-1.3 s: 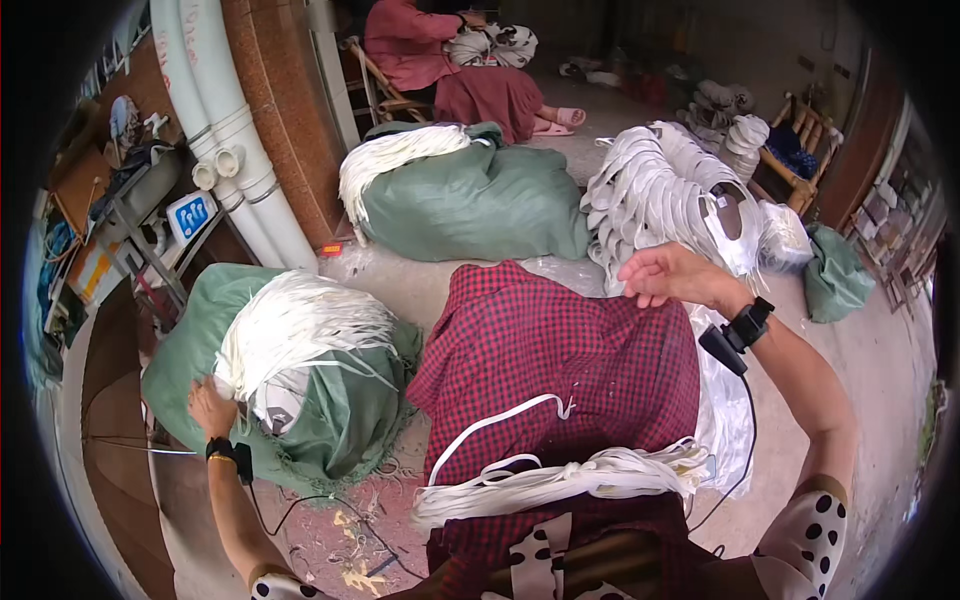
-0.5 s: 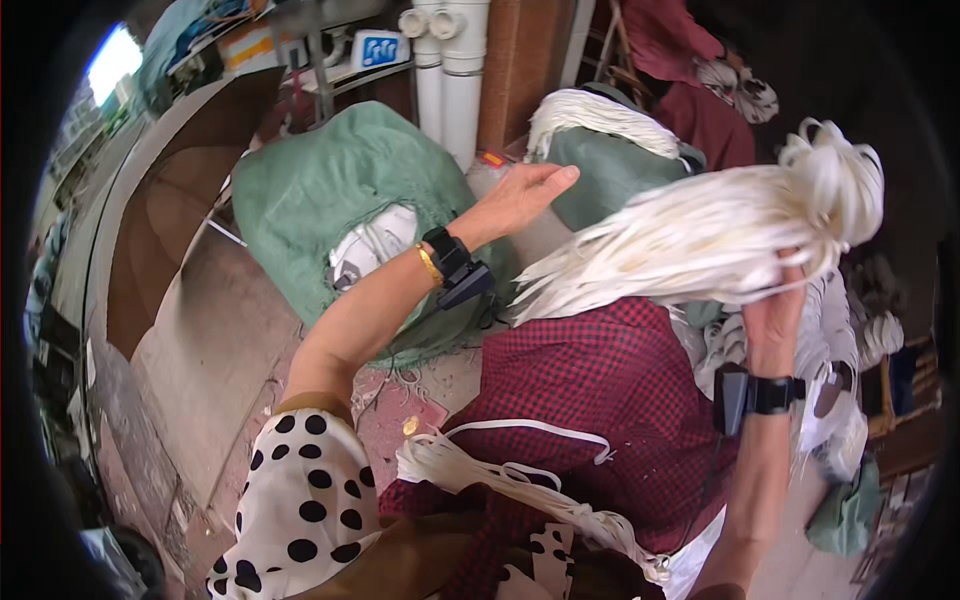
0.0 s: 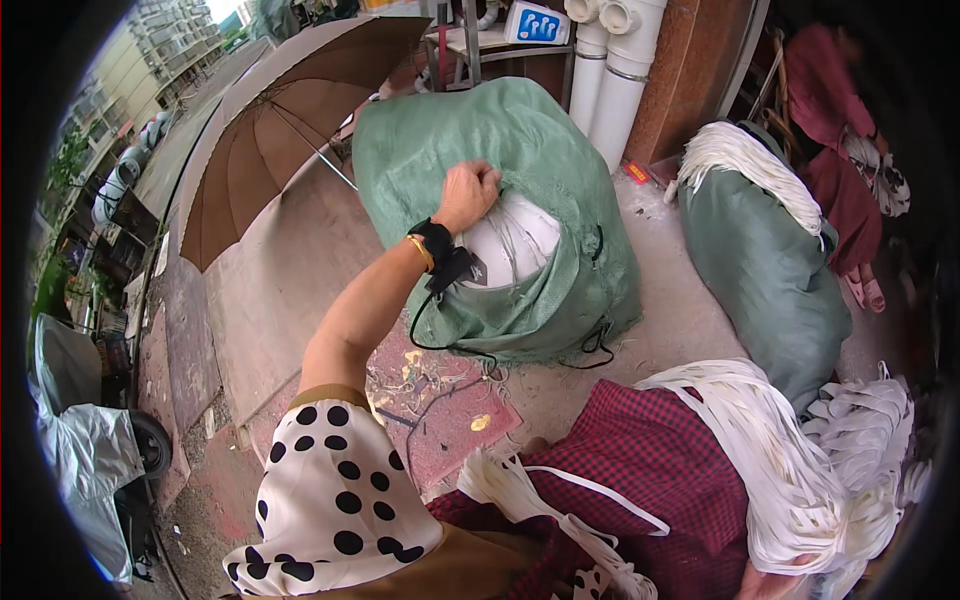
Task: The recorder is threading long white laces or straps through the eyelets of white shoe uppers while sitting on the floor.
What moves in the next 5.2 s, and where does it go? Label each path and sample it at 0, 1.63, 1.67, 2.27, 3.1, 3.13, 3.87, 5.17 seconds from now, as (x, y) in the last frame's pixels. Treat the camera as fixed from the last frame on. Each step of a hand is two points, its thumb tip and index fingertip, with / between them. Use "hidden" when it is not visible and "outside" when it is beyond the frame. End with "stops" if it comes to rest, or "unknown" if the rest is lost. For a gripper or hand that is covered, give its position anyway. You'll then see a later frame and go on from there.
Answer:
large knotted bundle of white laces: (780, 472) (746, 479) (746, 479) (745, 474) (737, 475) (735, 476) (718, 526) (727, 489)
green woven sack: (502, 195) (517, 215) (515, 216) (585, 262) (585, 262) (585, 262) (585, 262) (507, 226)
tied bundle of white shoe uppers: (510, 240) (485, 260) (483, 260) (489, 259) (442, 221) (428, 227) hidden (750, 389)
left hand: (499, 172)/(489, 177) (491, 205)/(501, 189) (490, 211)/(501, 197) (494, 252)/(477, 268) (361, 159)/(404, 155) (324, 144)/(375, 136) unknown
right hand: (795, 536)/(796, 516) (755, 578)/(764, 565) (755, 577)/(764, 564) (759, 563)/(779, 542) (750, 562)/(774, 534) (749, 562)/(773, 535) (714, 580)/(743, 552) (766, 527)/(774, 507)

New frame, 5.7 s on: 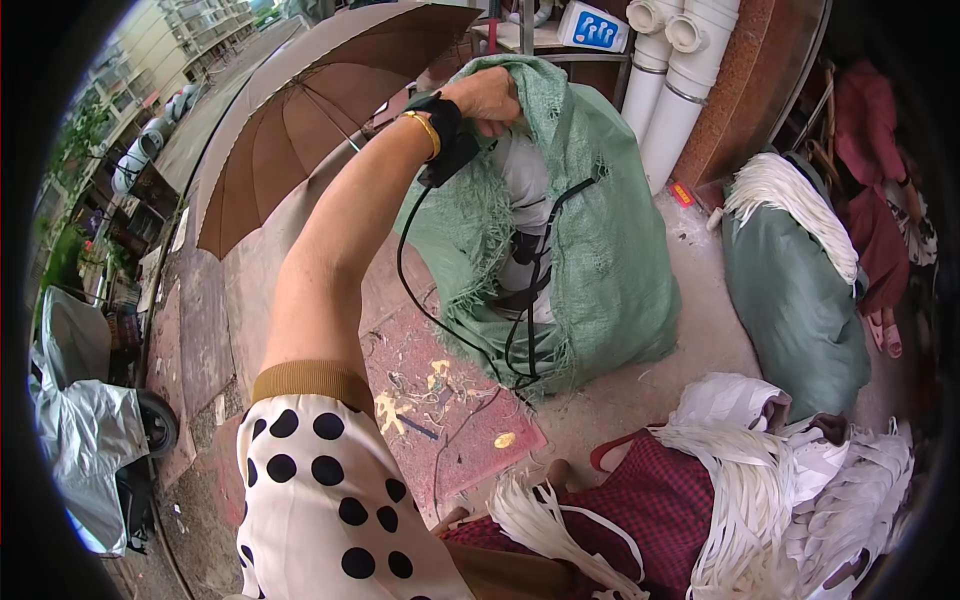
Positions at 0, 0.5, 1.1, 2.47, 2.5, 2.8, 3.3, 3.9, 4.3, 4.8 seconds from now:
large knotted bundle of white laces: (742, 510) (749, 523) (743, 526) (728, 517) (730, 516) (737, 595) outside (730, 551) (735, 557) (826, 482)
green woven sack: (562, 240) (567, 238) (567, 238) (567, 238) (567, 238) (567, 238) (567, 238) (567, 238) (555, 285) (558, 286)
stack of white shoe uppers: hidden hidden hidden (556, 454) (545, 487) (551, 577) (789, 332) (806, 332) (799, 380) (799, 380)
stack of white shoe uppers: hidden hidden hidden (416, 521) (374, 530) (274, 510) hidden (859, 444) (853, 432) (853, 432)
left hand: (513, 112)/(507, 113) (534, 165)/(529, 151) (530, 168)/(527, 158) (382, 416)/(430, 338) (211, 410)/(321, 309) unknown
right hand: (767, 558)/(774, 540) (771, 573)/(776, 557) (764, 592)/(770, 575) (745, 595)/(764, 575) (745, 591)/(766, 571) (736, 590)/(766, 567) outside outside/(718, 598) outside/(751, 590) (857, 470)/(853, 442)

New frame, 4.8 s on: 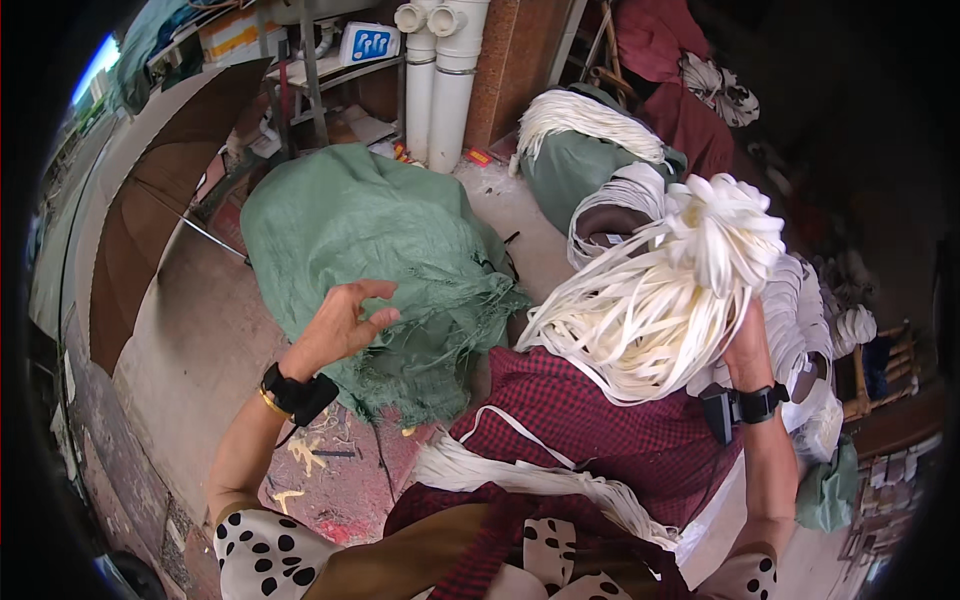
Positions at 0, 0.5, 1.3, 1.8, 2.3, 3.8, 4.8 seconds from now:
large knotted bundle of white laces: (675, 285) (662, 283) (435, 95) (243, 113) (370, 264) (404, 232) (404, 232)
stack of white shoe uppers: (706, 259) (706, 259) (714, 262) (715, 263) (714, 265) (732, 319) (732, 319)
white tie strap: (702, 239) (702, 239) (702, 239) (702, 239) (702, 239) (713, 289) (699, 353)
left hand: (394, 326)/(390, 288) (642, 275)/(650, 261) outside outside (412, 195)/(388, 176) (659, 263)/(668, 253) (697, 299)/(705, 292)
right hand: (726, 280)/(711, 265) (661, 342)/(655, 294) (701, 309)/(687, 272) (703, 317)/(698, 281) (707, 318)/(700, 291) (743, 318)/(727, 328) (747, 355)/(745, 320)

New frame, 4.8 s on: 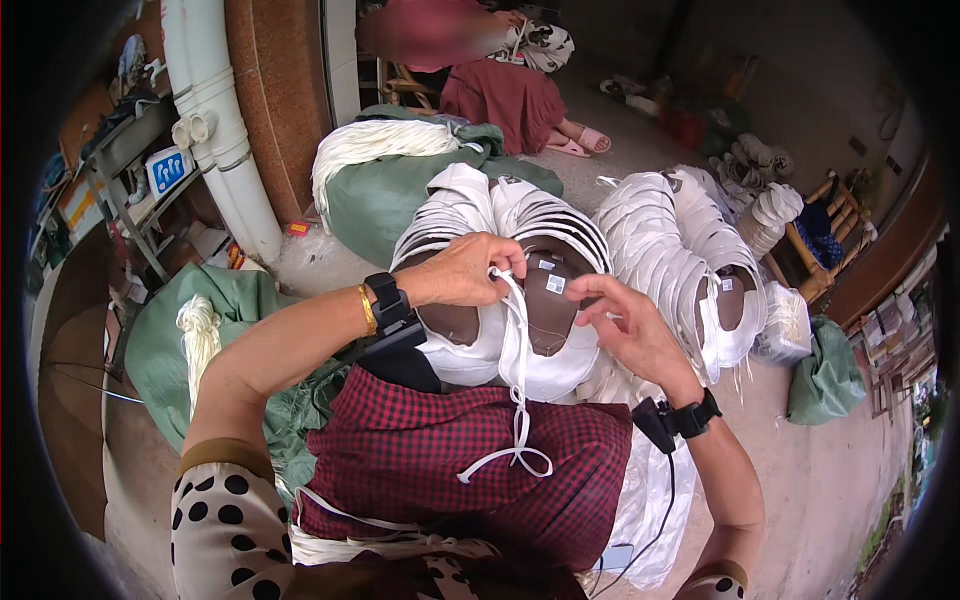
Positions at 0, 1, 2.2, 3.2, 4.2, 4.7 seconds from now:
white tie strap: (518, 360) (453, 306) stops
left hand: (500, 292)/(513, 277) (438, 307)/(461, 253) (533, 214)/(541, 215) (542, 228)/(546, 227) (546, 235)/(548, 233) (538, 238)/(536, 238)
right hand: (597, 330)/(570, 290) (632, 318)/(625, 309) (534, 249)/(536, 271) (555, 241)/(545, 268) (556, 252)/(545, 271) (555, 256)/(541, 277)

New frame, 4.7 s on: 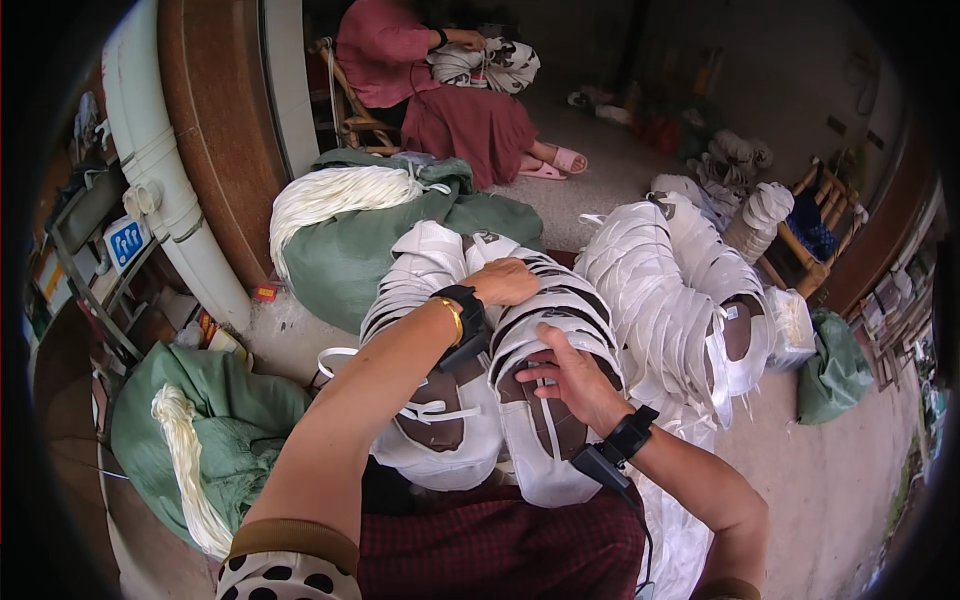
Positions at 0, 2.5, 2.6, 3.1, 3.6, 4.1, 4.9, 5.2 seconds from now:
stack of white shoe uppers: (552, 367) outside outside outside (459, 594) (418, 599) outside outside
right hand: (543, 326)/(529, 343) (644, 532)/(519, 517) (568, 473)/(501, 453) (522, 513)/(512, 453) (557, 534)/(567, 516) (443, 509)/(444, 483) (525, 495)/(494, 457) (469, 506)/(465, 461)

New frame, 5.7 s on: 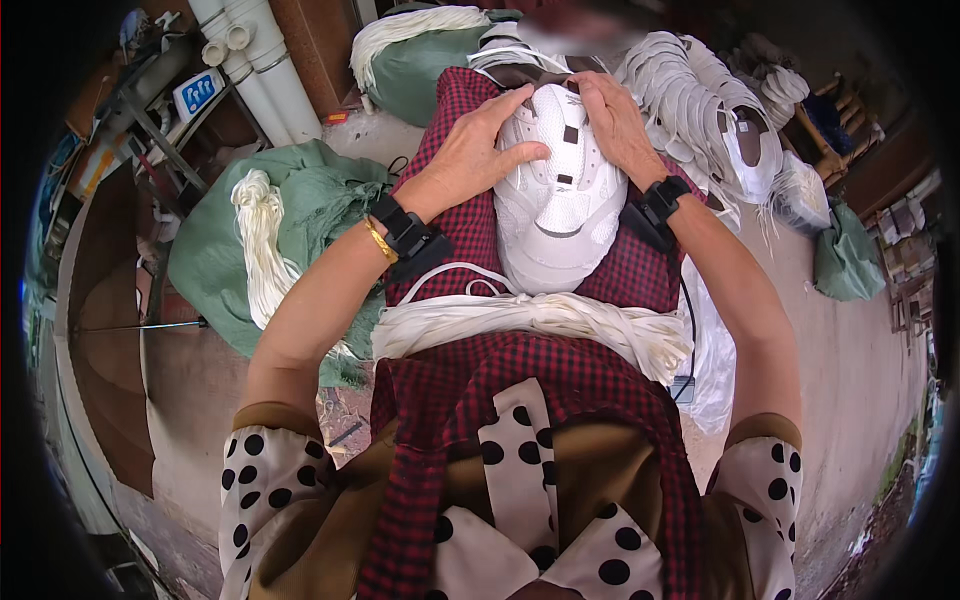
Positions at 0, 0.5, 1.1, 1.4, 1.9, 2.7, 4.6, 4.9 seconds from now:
stack of white shoe uppers: (558, 187) (575, 167) stops
single white shoelace: hidden hidden hidden hidden (649, 291) (772, 220) (602, 226) (575, 188)
left hand: (547, 154)/(528, 88) (469, 245)/(460, 234) (550, 285)/(549, 273) (551, 285)/(548, 277) (592, 311)/(589, 297) (784, 230)/(778, 231) (578, 221)/(558, 237) (556, 195)/(562, 177)
right hand: (586, 89)/(571, 82) (600, 309)/(604, 301) (614, 318)/(614, 309) (633, 335)/(640, 333) (714, 281)/(715, 301) (788, 256)/(779, 264) (602, 215)/(585, 223) (588, 192)/(587, 192)

